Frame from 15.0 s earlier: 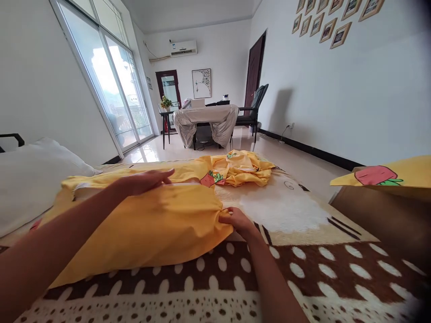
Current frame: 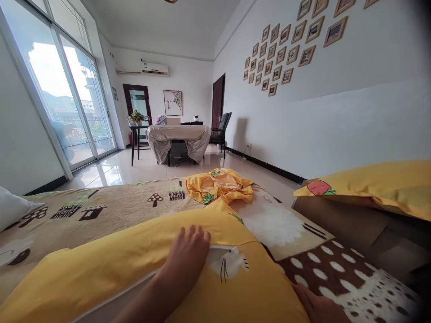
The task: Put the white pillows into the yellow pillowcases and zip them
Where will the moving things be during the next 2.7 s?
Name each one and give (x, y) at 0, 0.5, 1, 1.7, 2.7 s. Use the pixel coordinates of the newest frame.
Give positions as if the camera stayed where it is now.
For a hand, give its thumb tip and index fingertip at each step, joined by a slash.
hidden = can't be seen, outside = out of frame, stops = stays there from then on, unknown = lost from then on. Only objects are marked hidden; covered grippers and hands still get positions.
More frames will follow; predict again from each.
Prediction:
yellow pillowcase: (155, 265) (142, 266) (147, 254) (153, 251) (140, 259)
white pillow: (118, 303) (104, 308) (132, 289) (165, 277) (90, 308)
left hand: (197, 245)/(205, 247) (184, 242)/(190, 249) (191, 251)/(199, 257) (218, 268)/(220, 267) (225, 256)/(219, 250)
right hand: (293, 291)/(287, 296) (254, 253)/(247, 243) (209, 238)/(202, 234) (230, 238)/(220, 238) (222, 219)/(212, 210)

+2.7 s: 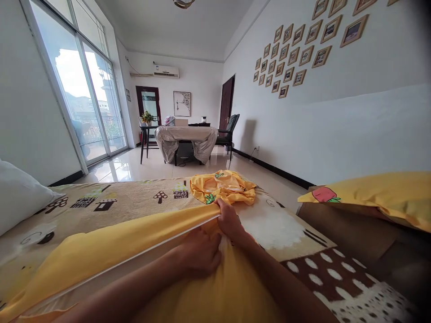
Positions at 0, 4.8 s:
yellow pillowcase: (145, 247) (158, 238)
white pillow: (104, 281) (124, 274)
left hand: (220, 251)/(215, 246) (234, 226)/(233, 228)
right hand: (220, 217)/(211, 209) (232, 215)/(226, 206)

